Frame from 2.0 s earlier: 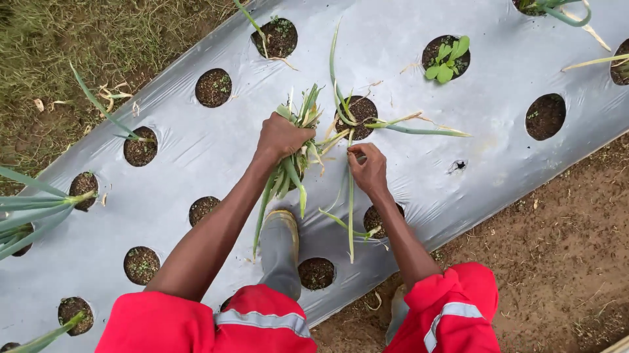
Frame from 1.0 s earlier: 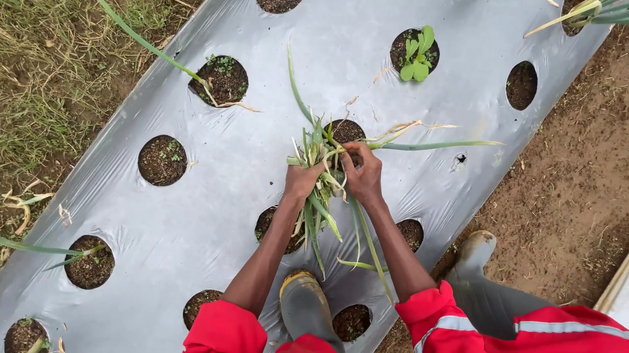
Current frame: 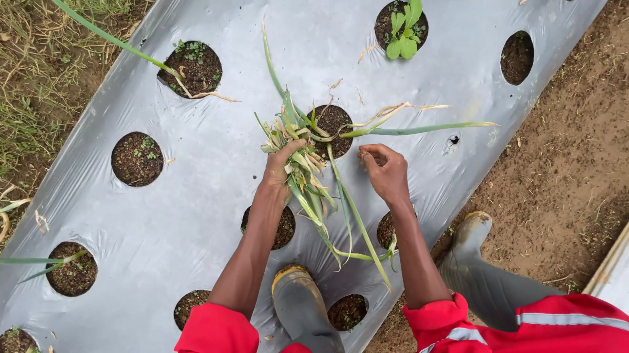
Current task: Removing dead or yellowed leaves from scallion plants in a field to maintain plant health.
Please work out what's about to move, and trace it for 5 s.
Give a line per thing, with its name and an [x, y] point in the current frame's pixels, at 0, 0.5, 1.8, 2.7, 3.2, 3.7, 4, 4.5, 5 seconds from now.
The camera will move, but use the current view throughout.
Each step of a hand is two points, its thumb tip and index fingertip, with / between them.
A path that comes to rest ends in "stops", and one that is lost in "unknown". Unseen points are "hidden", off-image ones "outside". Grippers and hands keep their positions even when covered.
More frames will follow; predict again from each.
bunch of wilted scallion leaves: [298, 162] [351, 146] [339, 151] [338, 149] [331, 147] [296, 141] [295, 168] [273, 174] [296, 175]
pale withered scallion leaf: [389, 112] [388, 109] [392, 92] hidden hidden [505, 154] [405, 220] [291, 252] hidden
left hand: [302, 146]/[298, 139] [373, 153]/[365, 132] [361, 155]/[352, 138] [362, 149]/[344, 128] [353, 146]/[335, 130] [315, 117]/[290, 113] [310, 151]/[317, 146] [276, 162]/[288, 147] [320, 152]/[302, 155]
right hand: [366, 156]/[360, 149] [366, 134]/[362, 121] [379, 103]/[375, 101] [354, 148]/[353, 143] [362, 146]/[357, 147] [439, 147]/[439, 129] [347, 192]/[356, 186] [252, 222]/[242, 208] [312, 173]/[304, 152]

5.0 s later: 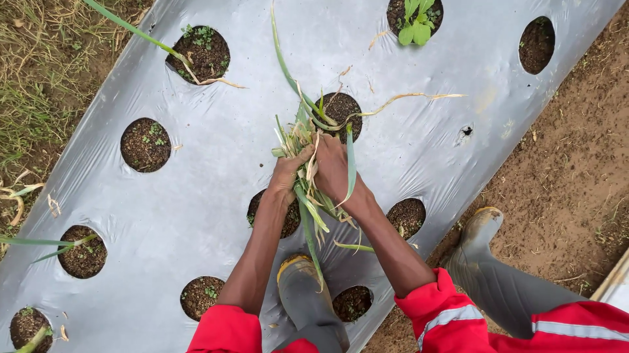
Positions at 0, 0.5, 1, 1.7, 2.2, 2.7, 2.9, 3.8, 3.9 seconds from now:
bunch of wilted scallion leaves: [303, 162] [299, 160] [300, 161] [309, 160] [307, 166] [300, 149] [299, 147] [308, 151] [307, 151]
thin dry scallion leaf: [407, 95] [407, 95] [407, 95] [396, 129] hidden hidden hidden hidden hidden
left hand: [328, 137]/[310, 142] [314, 148]/[309, 144] [307, 150]/[316, 137] [314, 151]/[314, 134] [332, 165]/[332, 142] [308, 140]/[301, 126] [310, 137]/[303, 126] [318, 140]/[309, 133] [319, 139]/[310, 134]
right hand: [319, 159]/[311, 139] [318, 155]/[317, 117] [378, 130]/[378, 113] [373, 150]/[376, 149] [331, 169]/[329, 165] [330, 124]/[332, 108] [325, 116]/[326, 105] [348, 132]/[349, 132] [349, 133]/[353, 130]

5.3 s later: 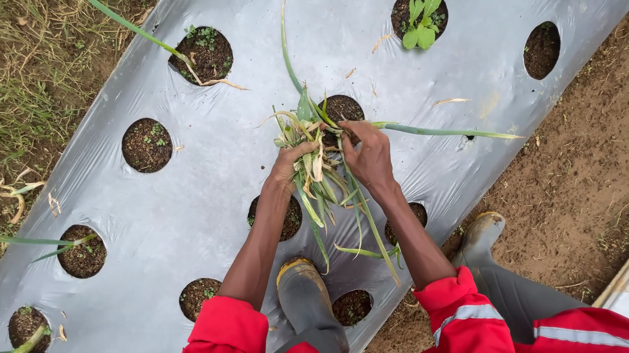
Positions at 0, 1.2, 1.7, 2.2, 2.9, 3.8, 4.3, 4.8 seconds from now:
bunch of wilted scallion leaves: [308, 154] outside outside outside outside outside outside outside
left hand: [308, 152]/[304, 142] outside outside outside outside outside outside outside
right hand: [348, 136]/[338, 124] outside outside outside outside outside outside outside

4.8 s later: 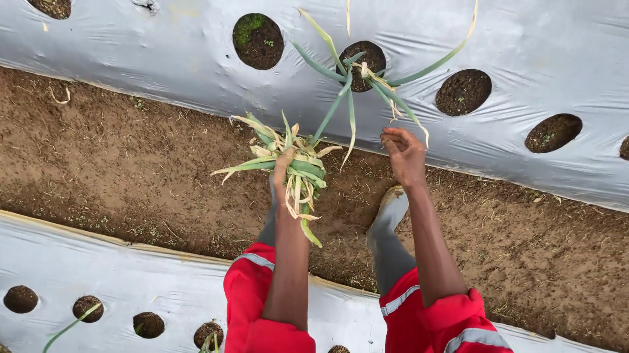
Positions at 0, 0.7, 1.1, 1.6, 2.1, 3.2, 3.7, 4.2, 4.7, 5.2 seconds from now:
bunch of wilted scallion leaves: [293, 167] [318, 131] [320, 142] [343, 145] [342, 139] [331, 118] [299, 85] [330, 134] [333, 123] [331, 120]
yellowed scallion leaf tip: [352, 140] [352, 140] [348, 166] hidden hidden hidden hidden hidden hidden hidden
left hand: [294, 145]/[304, 142] [334, 136]/[327, 126] [334, 140]/[329, 123] [362, 141]/[361, 131] [351, 135]/[355, 125] [337, 114]/[337, 104] [316, 67]/[311, 68] [340, 123]/[343, 127] [338, 109]/[352, 105] [342, 113]/[353, 109]
right hand: [387, 144]/[385, 130] [366, 121]/[351, 133] [350, 141]/[345, 136] [363, 138]/[356, 139] [370, 120]/[361, 124] [377, 91]/[370, 92] [400, 72]/[393, 81] [408, 129]/[407, 134] [359, 113]/[343, 117] [352, 126]/[345, 118]

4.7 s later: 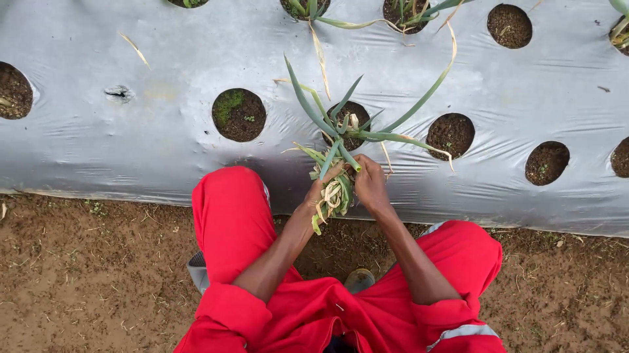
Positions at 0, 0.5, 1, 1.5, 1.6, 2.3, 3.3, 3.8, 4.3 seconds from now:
bunch of wilted scallion leaves: [332, 184] [330, 181] [327, 179] [314, 177] [314, 178] [329, 186] [333, 183] [347, 176] [345, 177]
left hand: [336, 167]/[348, 164] [342, 168]/[351, 167] [331, 166]/[344, 165] [317, 164]/[329, 162] [318, 166]/[327, 164] [348, 173]/[339, 172] [356, 176]/[336, 179] [366, 166]/[355, 167] [364, 168]/[349, 168]
right hand: [360, 165]/[344, 172] [358, 176]/[348, 168] [345, 168]/[344, 164] [343, 170]/[330, 162] [340, 170]/[328, 162] [364, 160]/[344, 146] [379, 139]/[383, 139] [374, 146]/[378, 142] [374, 146]/[377, 141]

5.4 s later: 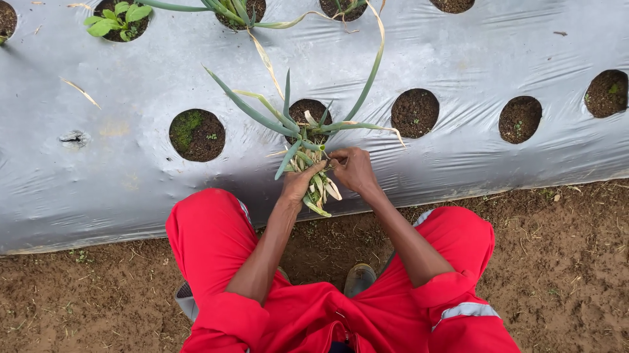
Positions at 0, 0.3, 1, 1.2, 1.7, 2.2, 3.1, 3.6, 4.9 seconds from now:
bunch of wilted scallion leaves: [312, 175] [309, 174] [298, 188] [287, 189] [246, 153] [261, 144] [275, 141] [282, 150] [284, 155]
left hand: [324, 165]/[312, 169] [323, 163]/[309, 172] [318, 183]/[304, 177] [310, 176]/[304, 176] [258, 146]/[251, 143] [280, 125]/[270, 129] [294, 128]/[281, 132] [285, 139]/[280, 149] [289, 150]/[280, 139]
right hand: [333, 163]/[327, 157] [325, 168]/[320, 163] [320, 171]/[307, 173] [317, 158]/[310, 151] [306, 144]/[300, 127] [301, 139]/[294, 129] [319, 154]/[290, 135] [291, 146]/[295, 137] [292, 145]/[292, 142]

